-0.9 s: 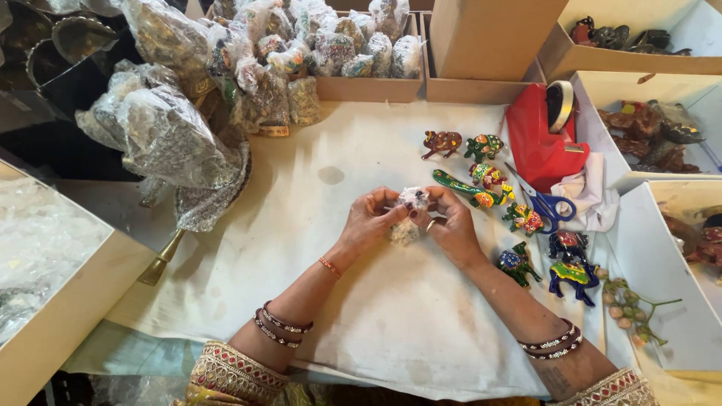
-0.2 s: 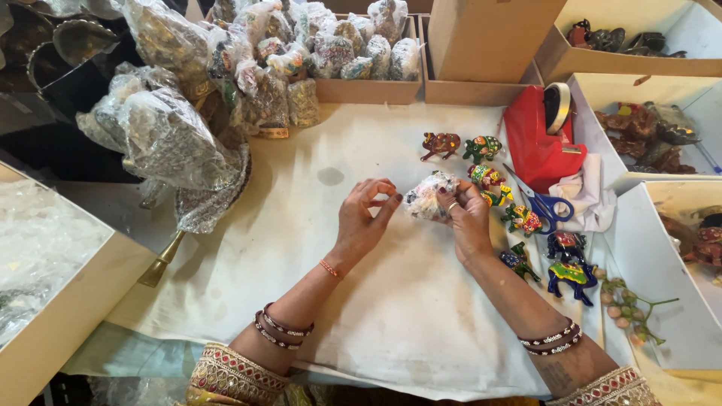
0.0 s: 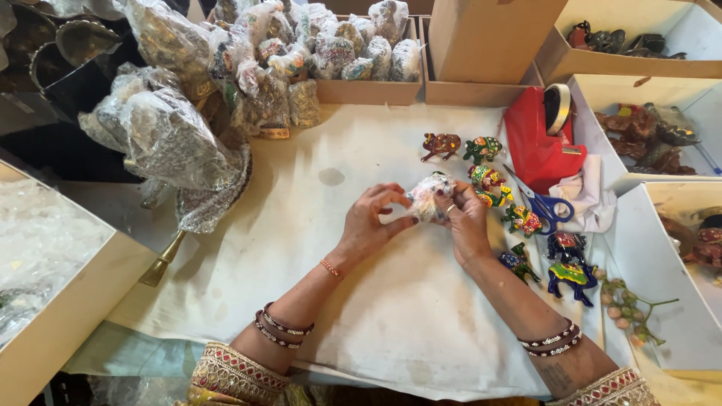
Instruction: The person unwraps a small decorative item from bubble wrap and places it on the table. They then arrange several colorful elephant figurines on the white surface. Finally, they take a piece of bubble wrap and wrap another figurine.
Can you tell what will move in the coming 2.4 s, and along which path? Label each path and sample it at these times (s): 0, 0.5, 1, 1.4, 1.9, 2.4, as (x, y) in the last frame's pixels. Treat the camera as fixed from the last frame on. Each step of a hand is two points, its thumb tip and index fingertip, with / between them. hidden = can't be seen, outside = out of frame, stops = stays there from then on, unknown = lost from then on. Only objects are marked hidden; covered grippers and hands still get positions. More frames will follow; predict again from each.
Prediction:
bubble-wrapped small figurine: (430, 197) (419, 201) (415, 201) (410, 205) stops
left hand: (412, 215)/(406, 202) (409, 206)/(406, 189) (408, 206)/(409, 189) (404, 200)/(402, 183) (405, 203)/(397, 186) (400, 202)/(400, 189)
right hand: (440, 193)/(442, 185) (432, 197)/(434, 185) (423, 201)/(429, 189) (422, 205)/(424, 192) (416, 208)/(422, 197) (426, 199)/(427, 194)

